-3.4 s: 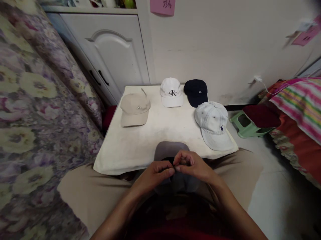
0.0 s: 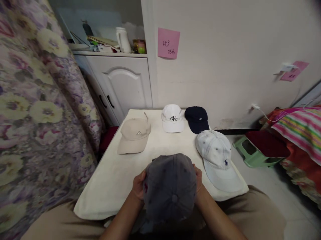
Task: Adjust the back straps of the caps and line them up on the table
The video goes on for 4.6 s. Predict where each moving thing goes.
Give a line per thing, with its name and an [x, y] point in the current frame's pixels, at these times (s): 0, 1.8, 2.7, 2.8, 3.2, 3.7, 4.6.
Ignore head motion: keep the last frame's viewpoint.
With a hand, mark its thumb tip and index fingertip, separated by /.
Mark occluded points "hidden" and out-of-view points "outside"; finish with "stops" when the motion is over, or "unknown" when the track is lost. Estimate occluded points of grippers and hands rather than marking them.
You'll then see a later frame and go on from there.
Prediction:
right hand: [188, 166]/[185, 169] [189, 163]/[185, 162] [189, 164]/[186, 161] [189, 164]/[186, 161] [189, 164]/[187, 161] [188, 165]/[184, 163] [189, 164]/[187, 161]

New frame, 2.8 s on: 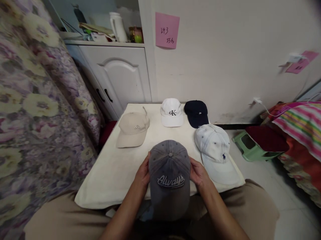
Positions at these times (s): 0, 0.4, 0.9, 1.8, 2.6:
left hand: [152, 154]/[156, 153] [151, 155]/[155, 155] [145, 161]/[148, 161] [151, 156]/[158, 154] [154, 158]/[157, 155]
right hand: [186, 159]/[184, 155] [186, 158]/[184, 156] [185, 160]/[182, 157] [187, 158]/[184, 155] [193, 165]/[191, 161]

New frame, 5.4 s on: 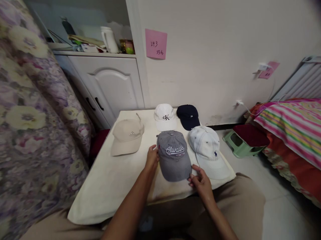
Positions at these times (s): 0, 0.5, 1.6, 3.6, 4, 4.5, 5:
beige cap: [127, 136] [127, 136] [127, 136] [129, 201] [127, 189] [135, 198] [140, 223]
left hand: [158, 145]/[159, 144] [156, 161]/[153, 155] [126, 163]/[123, 160] [101, 196]/[102, 192] [85, 187]/[86, 183] [87, 195]/[91, 182] [94, 217]/[97, 208]
right hand: [190, 174]/[193, 167] [192, 183]/[191, 182] [158, 200]/[155, 203] [156, 207]/[148, 194] [155, 196]/[151, 187] [156, 185]/[154, 177] [171, 194]/[163, 194]

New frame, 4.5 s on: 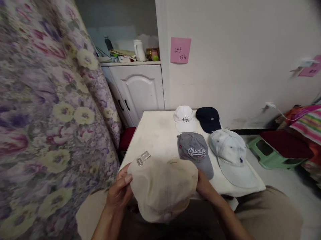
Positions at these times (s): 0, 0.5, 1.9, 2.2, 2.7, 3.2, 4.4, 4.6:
beige cap: [163, 187] [172, 207] [171, 208] [173, 207] [172, 208] [170, 209] stops
left hand: [131, 176]/[133, 167] [140, 193]/[140, 187] [164, 203]/[165, 205] [170, 200]/[170, 204] [175, 198]/[176, 202] [174, 195]/[174, 200] [165, 195]/[166, 201] [162, 196]/[163, 201]
right hand: [182, 179]/[179, 171] [199, 188]/[190, 187] [194, 196]/[193, 191] [181, 193]/[179, 189] [175, 199]/[174, 193] [174, 205]/[173, 192] [182, 187]/[180, 184] [185, 178]/[179, 184]

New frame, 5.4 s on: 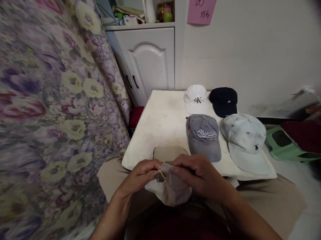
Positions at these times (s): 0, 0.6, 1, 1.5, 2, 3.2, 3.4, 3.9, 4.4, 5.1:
left hand: [160, 173]/[164, 176] [161, 171]/[163, 176] [164, 172]/[165, 178] [166, 171]/[167, 176] [170, 172]/[170, 179] [173, 172]/[169, 178] [175, 171]/[170, 179] stops
right hand: [173, 170]/[172, 177] [171, 175]/[173, 181] [175, 175]/[176, 180] [174, 173]/[171, 177] [176, 174]/[176, 179] [182, 171]/[182, 171] [183, 172]/[184, 173] [183, 173]/[185, 175] [184, 172]/[185, 174] [182, 173]/[183, 174]

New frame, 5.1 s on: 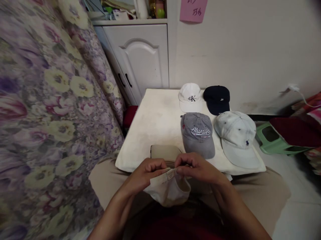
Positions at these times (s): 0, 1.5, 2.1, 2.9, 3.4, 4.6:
left hand: [170, 170]/[163, 179] [172, 167]/[168, 178] [168, 171]/[164, 177] [171, 174]/[167, 182] [161, 166]/[158, 172] [169, 173]/[165, 170]
right hand: [176, 172]/[177, 173] [170, 180]/[176, 176] [175, 173]/[174, 168] [175, 167]/[176, 168] [184, 158]/[182, 156] [175, 169]/[175, 163]

